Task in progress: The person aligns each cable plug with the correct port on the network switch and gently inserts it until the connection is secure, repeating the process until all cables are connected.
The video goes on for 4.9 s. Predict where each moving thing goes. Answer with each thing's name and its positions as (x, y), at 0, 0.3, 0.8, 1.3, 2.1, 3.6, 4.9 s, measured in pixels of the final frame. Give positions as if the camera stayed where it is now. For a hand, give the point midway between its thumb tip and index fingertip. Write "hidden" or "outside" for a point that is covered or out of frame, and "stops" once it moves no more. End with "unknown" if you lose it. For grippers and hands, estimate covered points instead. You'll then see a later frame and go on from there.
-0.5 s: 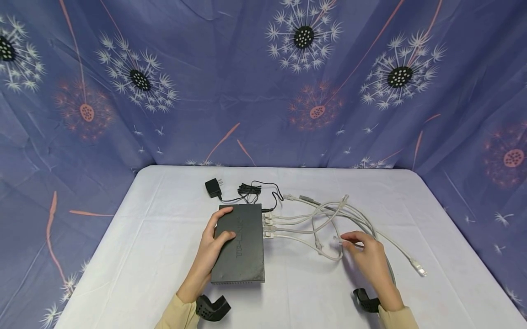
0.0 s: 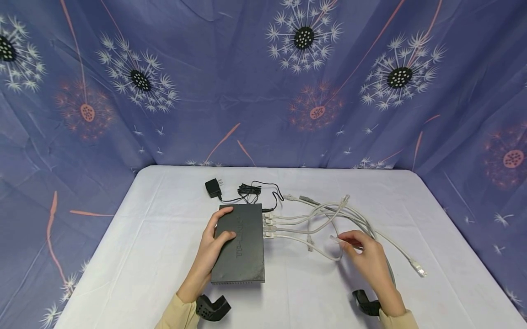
white ethernet cable: (356, 216) (356, 216) (355, 218) (351, 220) (347, 223) (343, 228) (343, 234)
right hand: (345, 241) (344, 241) (339, 242) (330, 241) (310, 243) (288, 245) (283, 244)

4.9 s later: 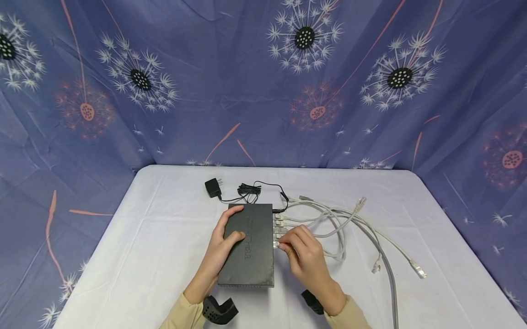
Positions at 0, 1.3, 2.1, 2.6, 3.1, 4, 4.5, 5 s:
right hand: (283, 244) (280, 242) (322, 239) (346, 247) (365, 256) (391, 291) (393, 314) (389, 312)

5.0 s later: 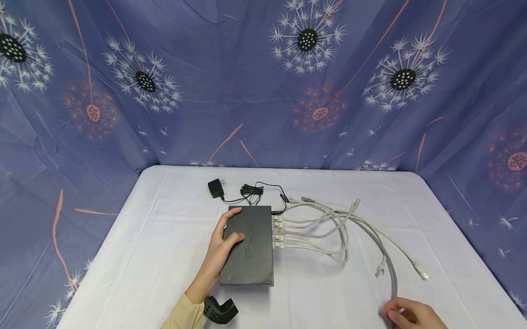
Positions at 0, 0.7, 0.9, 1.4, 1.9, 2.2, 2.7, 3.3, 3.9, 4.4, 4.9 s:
gray ethernet cable: (382, 247) (378, 234) (376, 230) (367, 232) (361, 228) (351, 226) (349, 226) (348, 230) (345, 233) (351, 237) (349, 240)
right hand: (391, 315) (381, 282) (378, 276) (366, 262) (350, 250) (341, 246) (329, 246) (319, 250) (308, 254) (301, 254) (297, 252)

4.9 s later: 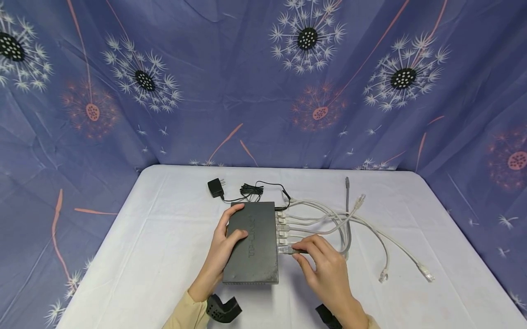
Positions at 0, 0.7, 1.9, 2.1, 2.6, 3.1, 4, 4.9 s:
dark gray network switch: (252, 242) (253, 242) (252, 244) (252, 245) (250, 247) (246, 248) (251, 255) (264, 276)
left hand: (249, 219) (251, 218) (250, 221) (248, 221) (245, 223) (237, 226) (235, 233) (241, 259)
right hand: (297, 252) (293, 249) (290, 250) (289, 251) (290, 252) (282, 268) (281, 272) (299, 281)

